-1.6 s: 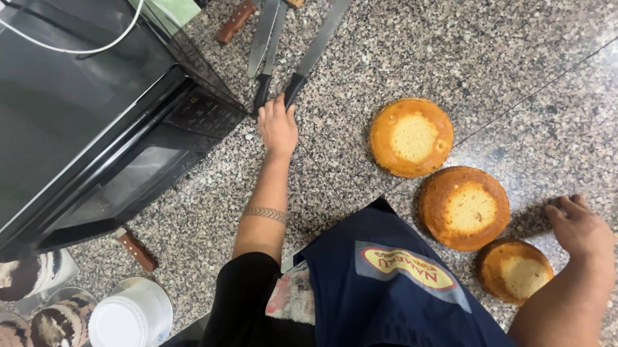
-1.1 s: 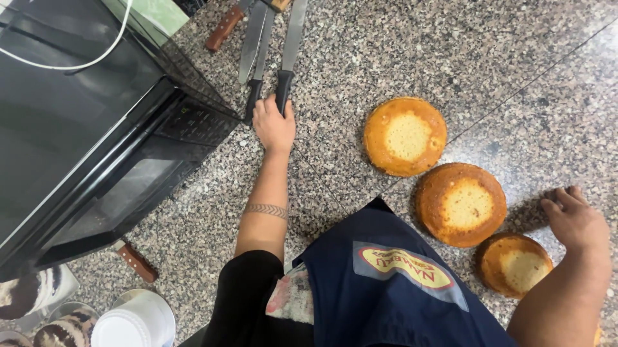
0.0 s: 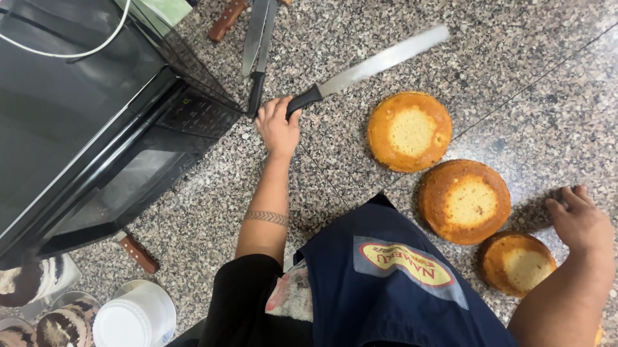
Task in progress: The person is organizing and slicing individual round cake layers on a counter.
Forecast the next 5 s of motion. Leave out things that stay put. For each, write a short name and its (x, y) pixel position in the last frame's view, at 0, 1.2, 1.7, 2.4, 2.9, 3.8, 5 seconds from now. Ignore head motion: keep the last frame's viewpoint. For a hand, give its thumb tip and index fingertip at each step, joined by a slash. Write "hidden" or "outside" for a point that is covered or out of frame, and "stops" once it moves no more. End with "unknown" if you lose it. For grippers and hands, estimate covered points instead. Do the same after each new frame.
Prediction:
long serrated knife with thick black handle: (352, 75) (331, 59) (311, 53) (304, 51) (304, 48) (298, 46) (309, 39)
left hand: (300, 112)/(289, 98) (300, 105)/(286, 96) (292, 101)/(275, 96) (294, 102)/(278, 98) (294, 100)/(277, 94) (290, 95)/(272, 93) (295, 87)/(278, 79)

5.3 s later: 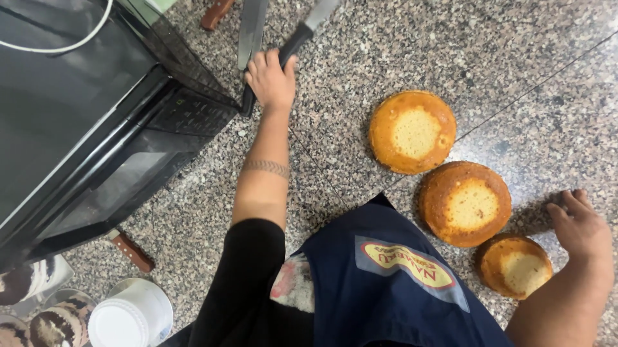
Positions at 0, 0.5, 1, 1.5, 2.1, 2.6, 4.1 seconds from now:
long serrated knife with thick black handle: (313, 19) (267, 17) (268, 3) stops
knife with slim black handle: (256, 48) (256, 48) (227, 57) outside (218, 34) (205, 66) (205, 66)
left hand: (293, 59)/(275, 53) (277, 59)/(250, 38) (256, 77)/(228, 64) (251, 46)/(240, 16) (276, 48)/(249, 25) (280, 65)/(257, 44) (363, 213)/(380, 188)
right hand: (551, 207)/(568, 191) (553, 199)/(569, 183) (558, 187)/(573, 171) (557, 185)/(572, 167) (568, 186)/(584, 172) (549, 200)/(564, 182) (534, 189)/(562, 163)

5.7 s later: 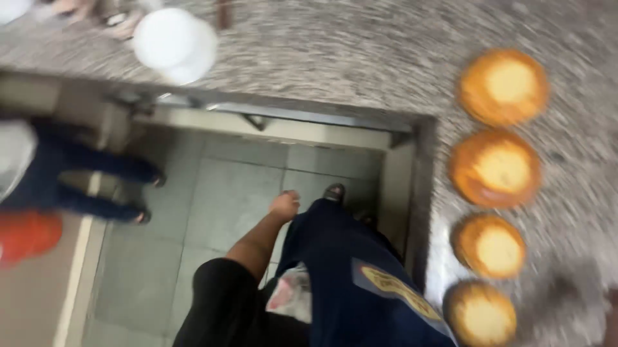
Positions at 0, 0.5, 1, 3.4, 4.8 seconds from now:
large browned cake top: (496, 168) (496, 168) (496, 168) (496, 168) (501, 112)
left hand: (298, 202)/(298, 197) (270, 221)/(266, 224) (271, 172)/(266, 176) (372, 3)/outside outside

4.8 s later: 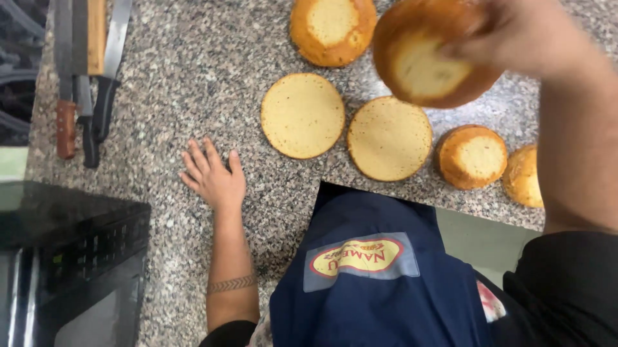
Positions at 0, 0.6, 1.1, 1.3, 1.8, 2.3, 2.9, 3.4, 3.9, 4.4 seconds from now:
large browned cake top: (437, 52) (437, 34) (432, 33) (432, 33) (432, 33) (432, 33) hidden hidden hidden hidden
small golden cake top: (472, 156) (472, 156) (472, 156) (472, 156) (524, 121) outside stops
small pale golden cake top: (526, 176) (526, 176) (526, 176) (526, 176) (526, 176) (526, 176) outside outside outside outside
left hand: (234, 150)/(204, 137) (238, 145)/(210, 129) (238, 141)/(210, 126) (238, 139)/(209, 124) (281, 171)/(251, 155) (387, 221)/(365, 210) (392, 269)/(389, 270) (418, 278)/(418, 281) (460, 273)/(454, 271) (497, 261)/(491, 261)
right hand: (443, 49)/(441, 13) (463, 23)/(465, 10) (498, 134)/(515, 112) (476, 162)/(502, 121) (540, 113)/(541, 88) outside outside outside outside outside

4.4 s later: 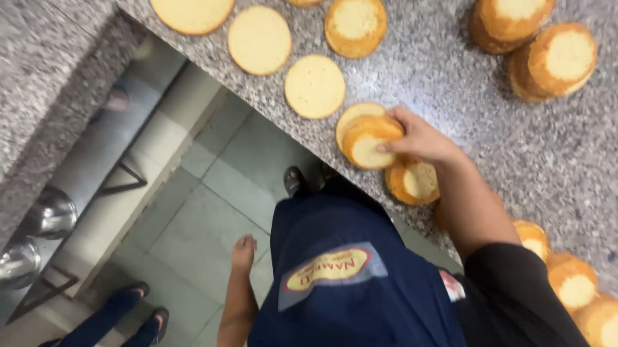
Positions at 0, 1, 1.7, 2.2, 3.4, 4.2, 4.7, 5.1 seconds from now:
small golden cake top: (373, 142) (430, 71) stops
small golden cake top: (413, 180) (426, 178) (469, 138) (469, 111) stops
small browned cake top: (460, 226) (460, 226) (460, 226) (460, 226) (489, 109) (478, 99) stops
small golden cake top: (530, 241) (530, 241) (530, 241) (530, 241) (530, 241) (504, 223) (501, 215) (532, 138)
left hand: (251, 237)/(254, 240) (256, 222)/(258, 224) (260, 233)/(263, 235) (270, 241)/(274, 242) (319, 290)/(319, 288) (326, 268)/(326, 267) (330, 296)/(332, 294) (330, 291)/(331, 288)
right hand: (382, 146)/(383, 123) (425, 183)/(445, 151) (484, 124)/(486, 105) (482, 170)/(507, 141) (509, 89)/(510, 77) (491, 210)/(499, 170) (509, 206)/(510, 183) (558, 131)/(561, 116)

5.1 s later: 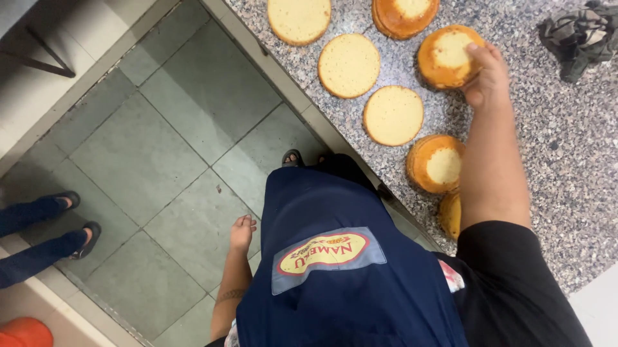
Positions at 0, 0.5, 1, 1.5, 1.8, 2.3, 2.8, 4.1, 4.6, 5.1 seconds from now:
small golden cake top: (451, 57) (478, 60) stops
small golden cake top: (436, 163) (436, 163) (481, 181) (538, 152) (541, 126) (517, 103) (504, 109) (577, 137) stops
left hand: (249, 214)/(252, 214) (254, 198)/(257, 200) (335, 164)/(334, 158) (345, 172)/(351, 176) (330, 167)/(327, 170) (313, 173)/(310, 172) (306, 187)/(297, 188) (311, 269)/(329, 214) (301, 276)/(300, 236) (305, 240)/(297, 217)
right hand: (472, 45)/(480, 36) (471, 116)/(494, 102) (446, 163)/(472, 141) (509, 128)/(517, 108) (536, 103)/(538, 94) (516, 84)/(517, 76) (512, 93)/(520, 88) (481, 132)/(500, 109) (449, 168)/(461, 143) (474, 169)/(496, 147)

